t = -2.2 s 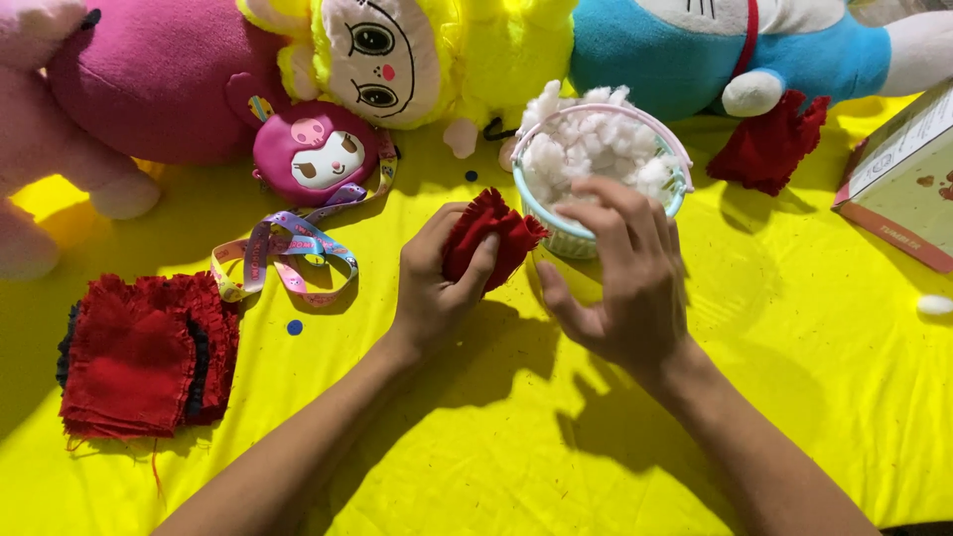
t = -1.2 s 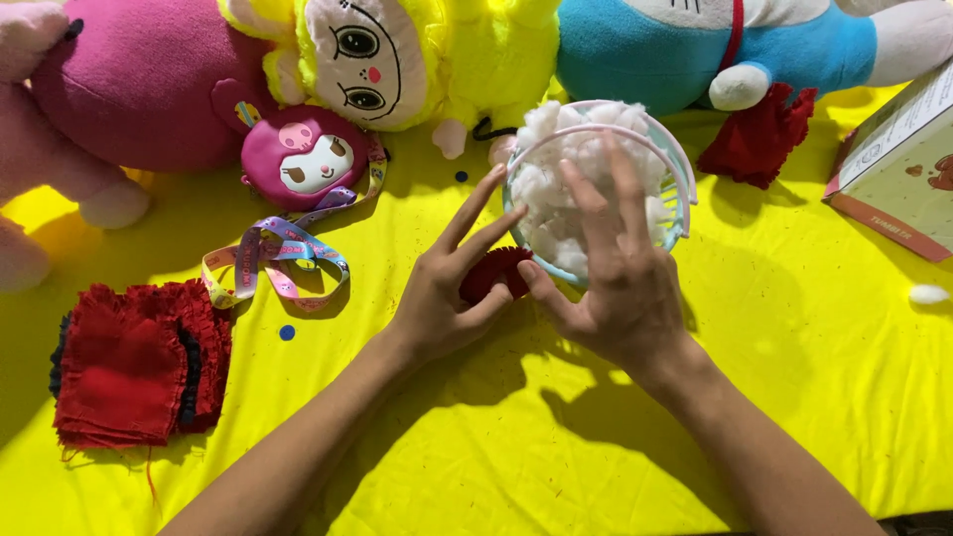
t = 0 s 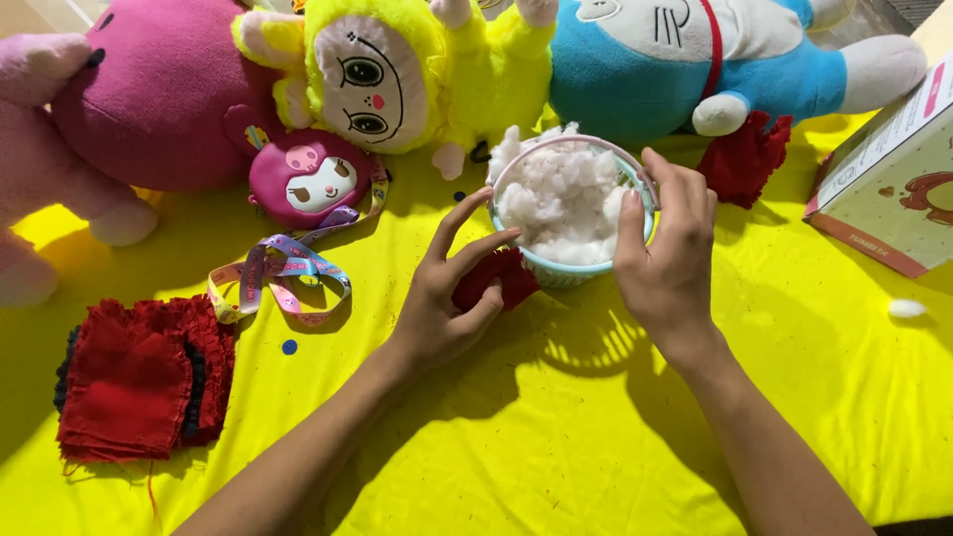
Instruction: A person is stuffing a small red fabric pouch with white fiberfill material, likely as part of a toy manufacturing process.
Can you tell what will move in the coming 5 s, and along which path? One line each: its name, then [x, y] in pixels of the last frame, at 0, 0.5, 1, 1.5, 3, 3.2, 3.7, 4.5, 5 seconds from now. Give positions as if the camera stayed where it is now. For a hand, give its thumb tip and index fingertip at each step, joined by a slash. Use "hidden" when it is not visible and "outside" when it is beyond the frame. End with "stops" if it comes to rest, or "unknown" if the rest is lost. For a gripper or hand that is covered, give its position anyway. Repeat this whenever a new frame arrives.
red fabric pouch: [494, 280] [487, 280] [505, 310] [499, 299] [510, 304] [510, 306] [515, 303] [496, 295] [500, 297]
left hand: [495, 285]/[520, 235] [488, 280]/[494, 219] [508, 319]/[528, 261] [501, 307]/[520, 250] [520, 309]/[543, 260] [521, 311]/[539, 262] [517, 304]/[541, 254] [484, 285]/[488, 271] [488, 294]/[495, 280]
right hand: [637, 196]/[648, 151] [563, 246]/[566, 241] [613, 219]/[606, 220] [585, 234]/[582, 242] [558, 238]/[542, 205] [559, 243]/[530, 226] [557, 238]/[550, 224] [544, 271]/[531, 269] [512, 311]/[517, 298]

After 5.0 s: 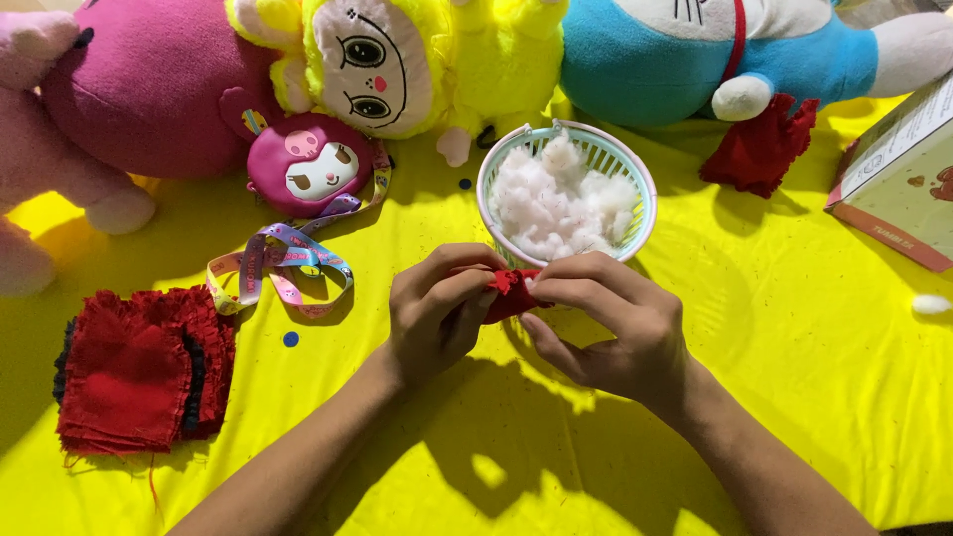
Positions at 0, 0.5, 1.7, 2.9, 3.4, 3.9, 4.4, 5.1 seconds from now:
red fabric pouch: [506, 293] [502, 279] [512, 282] [507, 264] [507, 259] [495, 269] [525, 270] [507, 351]
left hand: [493, 289]/[502, 275] [536, 307]/[509, 234] [522, 296]/[517, 251] [482, 276]/[461, 208] [508, 282]/[488, 231] [478, 287]/[478, 239] [492, 255]/[524, 241] [490, 316]/[485, 357]
right hand: [519, 308]/[524, 295] [544, 277]/[540, 277] [550, 283]/[560, 274] [537, 305]/[562, 274] [525, 300]/[573, 240] [500, 320]/[532, 273] [513, 303]/[526, 261] [487, 371]/[505, 345]

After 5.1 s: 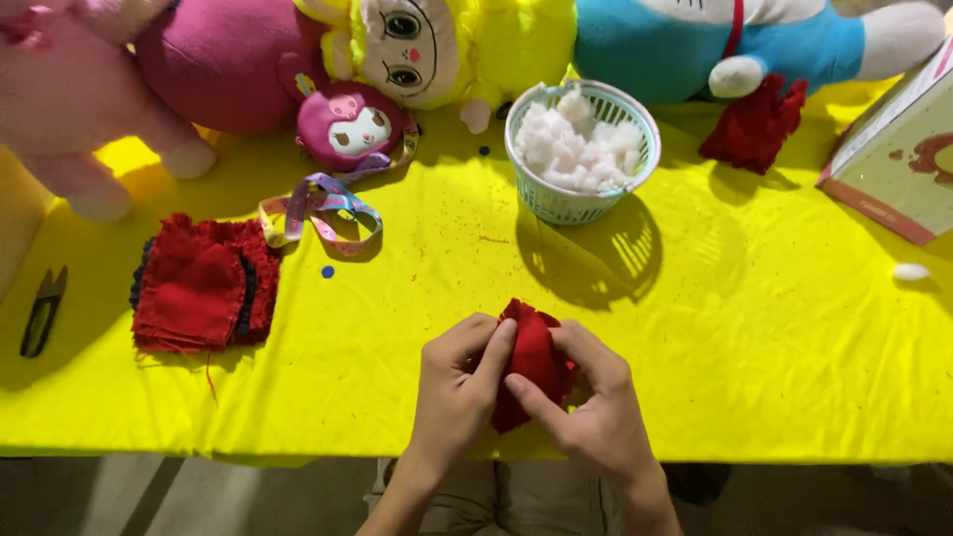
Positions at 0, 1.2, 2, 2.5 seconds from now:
red fabric pouch: [529, 362] [502, 291] [485, 293] [494, 306]
left hand: [514, 327]/[507, 366] [496, 237]/[506, 264] [467, 241]/[484, 267] [479, 265]/[499, 263]
right hand: [509, 380]/[526, 355] [491, 288]/[496, 287] [479, 316]/[480, 288] [496, 307]/[508, 313]

